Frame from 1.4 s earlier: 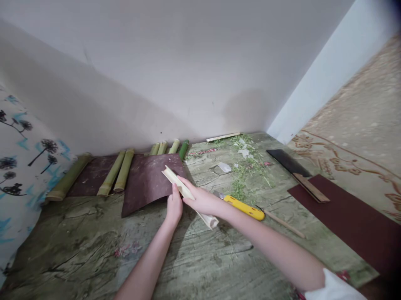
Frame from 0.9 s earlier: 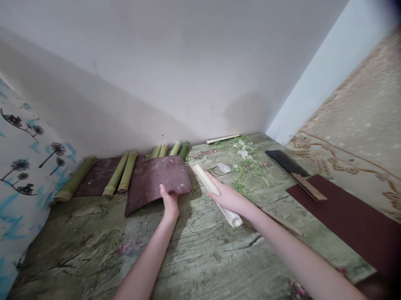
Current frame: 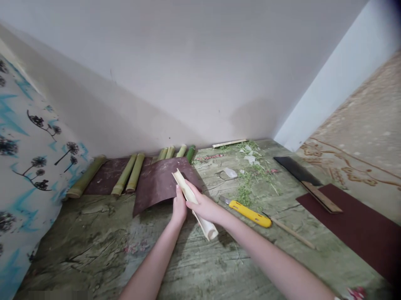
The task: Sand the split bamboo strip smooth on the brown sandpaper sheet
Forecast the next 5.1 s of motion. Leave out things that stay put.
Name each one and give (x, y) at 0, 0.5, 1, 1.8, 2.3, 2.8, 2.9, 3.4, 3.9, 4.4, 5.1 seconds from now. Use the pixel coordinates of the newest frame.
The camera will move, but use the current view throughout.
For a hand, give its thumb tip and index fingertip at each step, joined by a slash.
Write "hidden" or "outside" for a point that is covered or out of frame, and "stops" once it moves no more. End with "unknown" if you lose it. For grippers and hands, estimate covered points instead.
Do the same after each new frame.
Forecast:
split bamboo strip: (192, 202) (208, 197) (199, 204) (201, 203) (194, 197) (189, 196) (190, 197) (200, 209) (193, 200) (195, 193) (199, 204)
right hand: (189, 203)/(188, 180) (209, 209)/(210, 186) (203, 219)/(205, 193) (210, 219)/(201, 198) (195, 211)/(192, 196) (190, 210)/(188, 192) (192, 213)/(190, 195) (205, 225)/(202, 206) (198, 215)/(195, 200) (199, 196)/(193, 201) (205, 209)/(199, 209)

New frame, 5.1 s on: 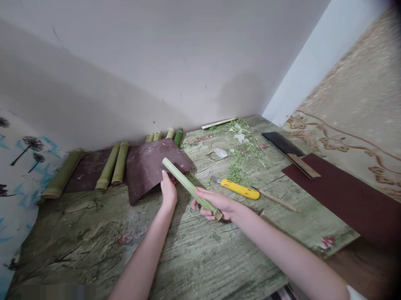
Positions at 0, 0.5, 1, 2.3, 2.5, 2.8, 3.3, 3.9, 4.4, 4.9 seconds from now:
split bamboo strip: (190, 187) (185, 185) (185, 184) (183, 185) (185, 187) (184, 186) (180, 175) (187, 190) (181, 175) (188, 196)
left hand: (165, 171)/(178, 172) (167, 171)/(181, 175) (168, 171)/(182, 177) (168, 171)/(185, 177) (168, 171)/(185, 176) (167, 171)/(185, 176) (171, 172)/(183, 177) stops
right hand: (197, 191)/(191, 192) (193, 192)/(186, 180) (193, 193)/(185, 181) (197, 198)/(183, 180) (198, 202)/(185, 183) (194, 200)/(183, 183) (189, 186)/(179, 173) (197, 206)/(186, 187) (189, 189)/(182, 174) (199, 211)/(188, 192)

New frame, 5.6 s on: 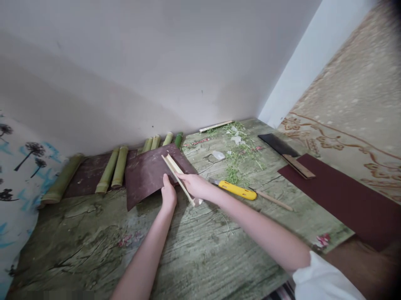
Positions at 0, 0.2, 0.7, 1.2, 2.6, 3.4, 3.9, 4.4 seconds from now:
split bamboo strip: (181, 178) (184, 181) (186, 180) (189, 186) (184, 189) (187, 189) (183, 176) (188, 190)
left hand: (166, 175)/(175, 181) (165, 175)/(172, 178) (166, 174)/(174, 179) (166, 174)/(173, 177) (169, 175)/(183, 183) (171, 175)/(178, 186) (177, 176)/(179, 186) (172, 175)/(179, 187)
right hand: (183, 183)/(175, 175) (188, 183)/(180, 184) (191, 179)/(197, 192) (191, 190)/(183, 188) (192, 199)/(185, 185) (195, 203)/(188, 188) (190, 189)/(186, 177) (196, 202)/(188, 187)

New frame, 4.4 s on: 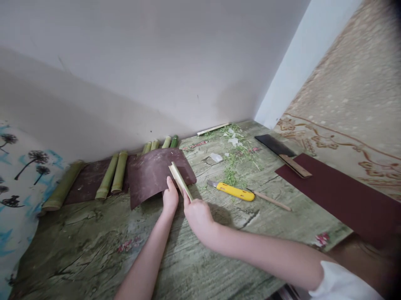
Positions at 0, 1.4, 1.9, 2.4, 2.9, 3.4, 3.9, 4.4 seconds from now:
split bamboo strip: (187, 193) (189, 196) (184, 180) (189, 197) (183, 179) (191, 195) (185, 180) (190, 195)
left hand: (171, 178)/(179, 190) (169, 178)/(176, 187) (170, 178)/(177, 186) (167, 178)/(175, 185) (170, 178)/(178, 189) (168, 178)/(173, 183) (171, 178)/(178, 189) (168, 178)/(173, 183)
right hand: (194, 205)/(187, 190) (199, 210)/(189, 194) (191, 193)/(185, 179) (200, 212)/(190, 196) (191, 191)/(184, 179) (202, 208)/(192, 193) (193, 189)/(185, 176) (201, 208)/(190, 192)

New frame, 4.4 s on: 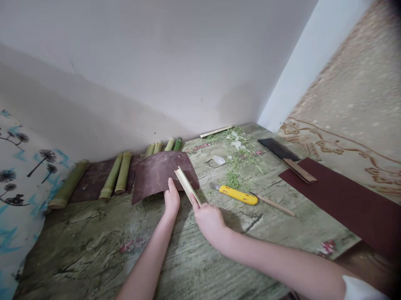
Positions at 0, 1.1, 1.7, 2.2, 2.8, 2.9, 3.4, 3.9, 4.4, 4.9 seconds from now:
split bamboo strip: (193, 197) (194, 200) (186, 182) (191, 183) (197, 184) stops
left hand: (171, 179)/(176, 185) (171, 179)/(176, 186) (174, 180)/(182, 192) (172, 179)/(177, 185) stops
right hand: (204, 210)/(193, 195) (206, 210)/(192, 194) (193, 193)/(187, 180) unknown

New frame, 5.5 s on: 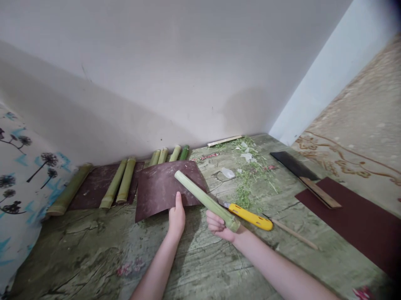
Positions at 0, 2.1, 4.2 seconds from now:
split bamboo strip: (206, 200) (198, 209) (192, 208)
right hand: (214, 210)/(220, 215) (208, 215)/(193, 200) (195, 210)/(189, 197)

